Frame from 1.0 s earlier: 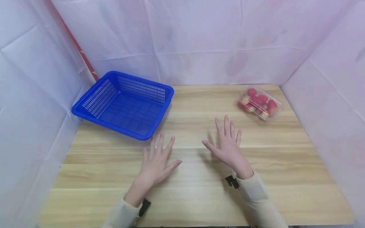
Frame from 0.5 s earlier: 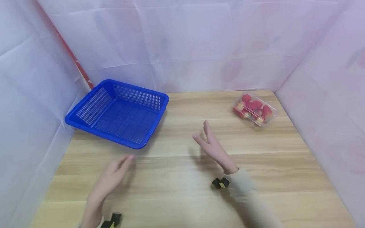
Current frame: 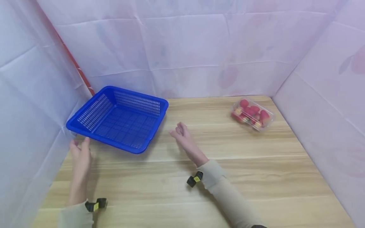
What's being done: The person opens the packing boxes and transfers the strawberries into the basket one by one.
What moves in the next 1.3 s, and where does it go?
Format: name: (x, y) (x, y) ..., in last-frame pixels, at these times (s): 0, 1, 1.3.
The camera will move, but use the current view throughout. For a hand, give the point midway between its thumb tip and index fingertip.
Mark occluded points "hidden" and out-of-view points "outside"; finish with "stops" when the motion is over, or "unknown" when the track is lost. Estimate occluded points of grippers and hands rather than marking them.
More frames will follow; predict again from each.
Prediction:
left hand: (80, 140) (71, 124) (73, 128)
right hand: (180, 126) (159, 122) (165, 121)

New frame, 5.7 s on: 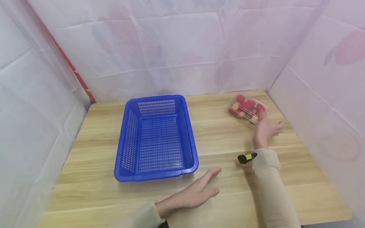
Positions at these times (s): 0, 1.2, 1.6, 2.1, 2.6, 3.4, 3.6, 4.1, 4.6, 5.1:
clear plastic strawberry box: (248, 109) (248, 108) (245, 113) (242, 119) (239, 121) (227, 132) (226, 133) (228, 133) (226, 132) (225, 131)
red strawberry: (241, 99) (239, 99) (235, 103) (229, 112) (225, 117) (213, 127) stops
red strawberry: (250, 104) (250, 103) (247, 106) (239, 112) (236, 115) (224, 124) stops
left hand: (227, 180) (225, 141) (230, 137) (241, 129) (240, 136) (225, 152) (220, 153) (220, 152) (218, 149) (219, 148)
right hand: (283, 114) (262, 120) (265, 123) (267, 132) (266, 132) (253, 146) (253, 147) (230, 148) (219, 150) (220, 149)

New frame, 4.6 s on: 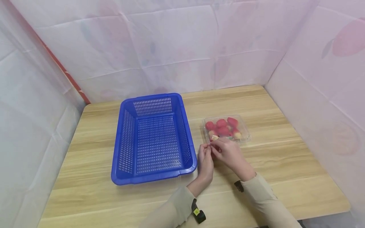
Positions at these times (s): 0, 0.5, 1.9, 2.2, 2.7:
left hand: (217, 147) (218, 146) (222, 147) (224, 148) (225, 149)
right hand: (218, 148) (218, 147) (225, 125) (221, 106) (222, 92)

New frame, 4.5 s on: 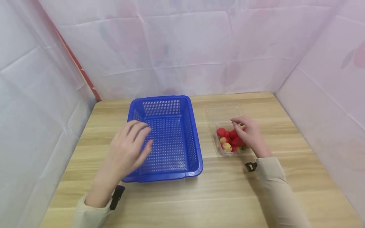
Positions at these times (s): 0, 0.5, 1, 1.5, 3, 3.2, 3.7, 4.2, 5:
red strawberry: (221, 132) (221, 132) (221, 132) (220, 132) (215, 123) (215, 122) (211, 116) (195, 109) (167, 102)
left hand: (155, 135) (128, 124) (132, 128) (131, 130) (129, 131) stops
right hand: (240, 123) (232, 130) (230, 133) (227, 134) (221, 124) (222, 123) (216, 118) (199, 111) (171, 107)

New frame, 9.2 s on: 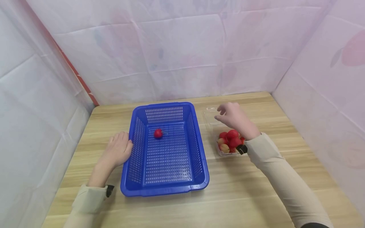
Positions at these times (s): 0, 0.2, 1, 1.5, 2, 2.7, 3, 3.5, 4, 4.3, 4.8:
red strawberry: (233, 134) (233, 134) (232, 134) (231, 134) (230, 134) (228, 135) (230, 132) (227, 125) (209, 116) (197, 112) (178, 110)
right hand: (224, 114) (232, 122) (240, 133) (239, 135) (237, 136) (236, 137) (237, 132) (233, 124) (214, 116) (201, 112) (183, 113)

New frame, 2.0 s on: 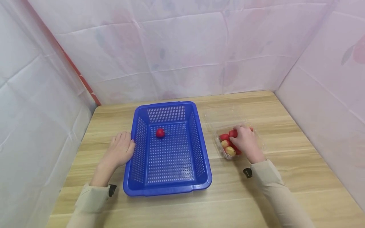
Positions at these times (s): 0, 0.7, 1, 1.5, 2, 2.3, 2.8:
red strawberry: (233, 134) (231, 134) (233, 131) (230, 124) (211, 115) (199, 111) (180, 110)
right hand: (240, 135) (239, 136) (240, 131) (236, 123) (217, 115) (203, 111) (185, 112)

